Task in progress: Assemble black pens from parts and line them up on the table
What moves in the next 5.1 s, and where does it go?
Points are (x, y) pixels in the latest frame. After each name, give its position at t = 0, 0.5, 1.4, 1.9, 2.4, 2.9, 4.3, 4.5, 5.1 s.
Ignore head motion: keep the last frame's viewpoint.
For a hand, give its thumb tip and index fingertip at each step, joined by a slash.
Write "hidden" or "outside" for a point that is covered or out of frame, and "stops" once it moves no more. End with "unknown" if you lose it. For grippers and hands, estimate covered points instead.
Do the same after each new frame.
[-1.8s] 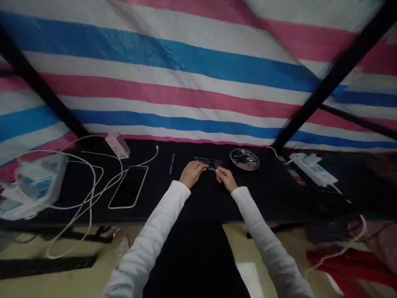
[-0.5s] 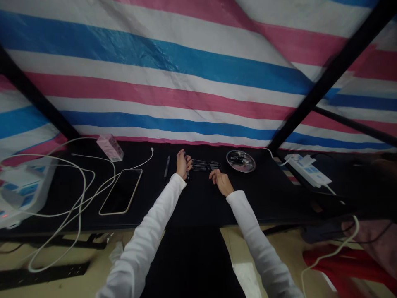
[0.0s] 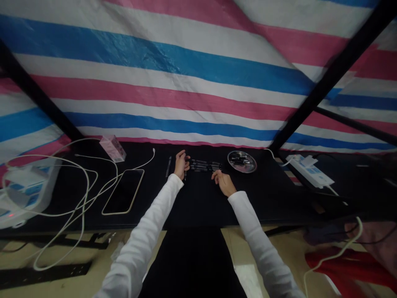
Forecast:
black pen: (185, 167) (176, 160) (168, 168) (164, 173) stops
left hand: (185, 154)/(184, 151) (180, 160)/(178, 153) (165, 166)/(161, 160) (184, 164)/(184, 159) (200, 174)/(201, 172) (204, 175)/(206, 173) (200, 173)/(199, 172) stops
right hand: (219, 171)/(212, 180) (216, 172)/(214, 176) (212, 176)/(211, 174) (220, 170)/(218, 170) (222, 171)/(220, 171) (214, 172)/(213, 169) (235, 159)/(234, 159) (221, 159)/(219, 157) (211, 169)/(209, 168)

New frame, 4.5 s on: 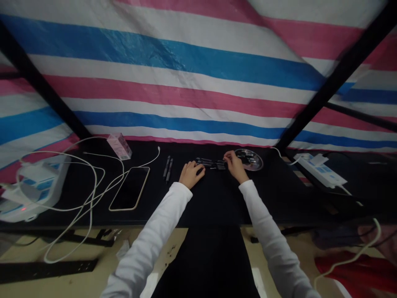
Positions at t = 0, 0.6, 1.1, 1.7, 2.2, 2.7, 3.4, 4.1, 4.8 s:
right hand: (226, 157)/(225, 155) (217, 167)/(214, 166) (215, 168)/(212, 167) (221, 170)/(219, 167) (222, 167)/(219, 165) (220, 168)/(216, 167) (213, 169)/(212, 168) (218, 167)/(219, 176) (216, 170)/(215, 168)

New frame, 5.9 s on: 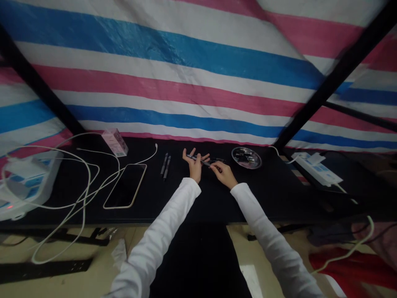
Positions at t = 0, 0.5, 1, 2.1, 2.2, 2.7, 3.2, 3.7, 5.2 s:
black pen: (201, 161) (197, 172) (195, 168) (189, 156) (188, 157) (180, 161) (172, 165) stops
black pen grip tip: (210, 166) (199, 178) (197, 179) hidden hidden hidden (171, 172) stops
left hand: (200, 153)/(187, 148) (189, 151)/(192, 151) (187, 151)/(193, 153) (192, 157)/(191, 150) (190, 161)/(189, 151) (182, 164)/(181, 151) (197, 166)/(202, 161) (202, 166)/(202, 165) (205, 164)/(203, 164)
right hand: (211, 167)/(209, 168) (217, 164)/(211, 169) (217, 164)/(212, 168) (219, 163)/(215, 167) (218, 164)/(216, 166) (216, 167)/(215, 166) (218, 167)/(217, 167) (228, 163)/(226, 163) (237, 161)/(233, 157)

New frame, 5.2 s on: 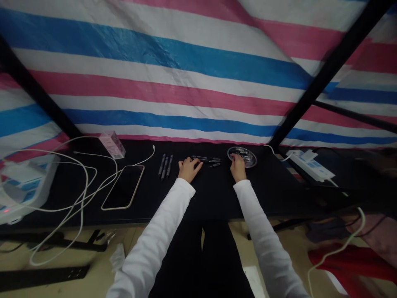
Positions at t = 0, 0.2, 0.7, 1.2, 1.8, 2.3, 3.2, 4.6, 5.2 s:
left hand: (202, 163)/(200, 164) (202, 163)/(201, 163) (202, 165)/(201, 164) (201, 164)/(201, 164) (202, 165)/(202, 165) (200, 164)/(200, 164) (202, 165)/(201, 165) (204, 166)/(207, 164) (203, 168)/(209, 165)
right hand: (233, 159)/(229, 156) (225, 159)/(221, 157) (216, 163)/(214, 158) (216, 164)/(213, 159) (215, 164)/(213, 159) (218, 166)/(216, 163) (216, 164)/(214, 163) (212, 167)/(211, 164) (213, 166)/(211, 166)

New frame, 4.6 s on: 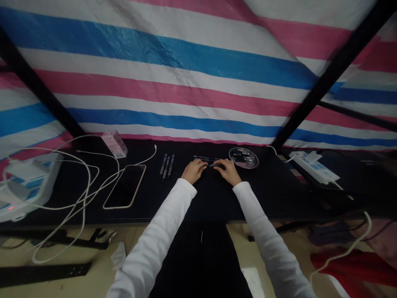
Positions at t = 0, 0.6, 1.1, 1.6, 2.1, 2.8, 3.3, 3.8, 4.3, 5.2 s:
black pen: (207, 166) (208, 167) (211, 168) (209, 165) (208, 165) (206, 157) (196, 162) (193, 163) stops
black pen grip tip: (213, 166) (214, 167) (215, 169) (214, 166) (213, 165) (213, 163) (198, 173) (197, 173) stops
left hand: (206, 167)/(209, 165) (204, 168)/(211, 166) (205, 168)/(212, 167) (205, 167)/(211, 163) (205, 167)/(210, 163) (203, 158)/(195, 148) (195, 151)/(193, 146) (191, 149)/(193, 144) (193, 148)/(193, 144) (194, 150)/(194, 145)
right hand: (214, 167)/(213, 164) (214, 167)/(213, 166) (214, 166)/(214, 176) (214, 165)/(213, 168) (213, 167)/(213, 165) (215, 163)/(212, 167) (216, 162)/(210, 169) (217, 162)/(211, 167) stops

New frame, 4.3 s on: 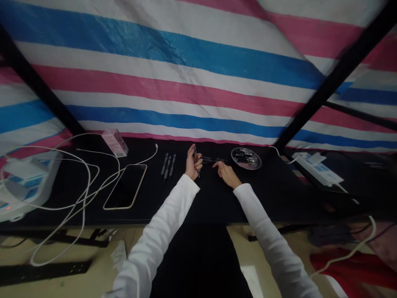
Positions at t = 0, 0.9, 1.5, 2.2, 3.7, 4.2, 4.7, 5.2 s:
black pen: (196, 163) (195, 165) (186, 154) (175, 170) (175, 167) stops
black pen grip tip: (198, 174) (196, 175) hidden hidden (175, 174) stops
left hand: (196, 148)/(195, 144) (197, 150)/(195, 145) (191, 154)/(187, 145) (184, 164)/(180, 157) (208, 162)/(210, 164) stops
right hand: (220, 163)/(213, 167) (220, 163)/(214, 167) (220, 163)/(215, 168) (217, 168)/(214, 164) (227, 159)/(226, 153) (243, 161)/(242, 164) (234, 161)/(232, 160) (225, 161)/(224, 159)

